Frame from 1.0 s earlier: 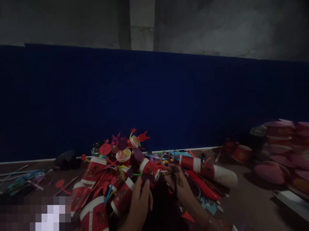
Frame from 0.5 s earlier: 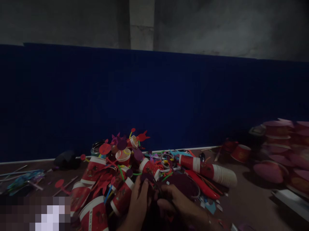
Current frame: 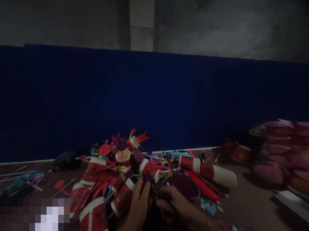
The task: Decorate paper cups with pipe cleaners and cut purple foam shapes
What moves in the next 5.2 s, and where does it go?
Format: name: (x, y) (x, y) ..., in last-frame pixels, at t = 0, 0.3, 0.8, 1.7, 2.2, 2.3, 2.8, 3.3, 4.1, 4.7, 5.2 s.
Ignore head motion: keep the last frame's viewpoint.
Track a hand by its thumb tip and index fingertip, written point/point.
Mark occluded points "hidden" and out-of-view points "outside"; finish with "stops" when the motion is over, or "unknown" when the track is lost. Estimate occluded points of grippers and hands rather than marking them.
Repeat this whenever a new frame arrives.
dark scissors: (159, 192) (159, 191) (160, 193) (160, 192) (160, 192) (160, 192) (161, 193) (162, 194) (168, 185) (179, 181) (178, 182)
small purple foam piece: (147, 180) (148, 180) (148, 180) (150, 181) (151, 183) (152, 183) (152, 184) (153, 187) (158, 191) hidden hidden
left hand: (147, 183)/(142, 178) (147, 183)/(143, 177) (151, 182)/(149, 178) (152, 183)/(151, 181) (154, 184)/(154, 183) (156, 185)/(155, 187) (155, 186)/(154, 191) (155, 189)/(154, 193) (160, 190)/(157, 196) (159, 223)/(166, 224) (145, 218)/(156, 214)
right hand: (154, 204)/(157, 205) (154, 204)/(158, 206) (156, 206)/(157, 207) (153, 207)/(155, 206) (155, 207)/(157, 206) (157, 209)/(158, 207) (156, 207)/(162, 207) (159, 211)/(167, 208) (159, 185)/(163, 188) (180, 192)/(184, 184) (179, 189)/(173, 182)

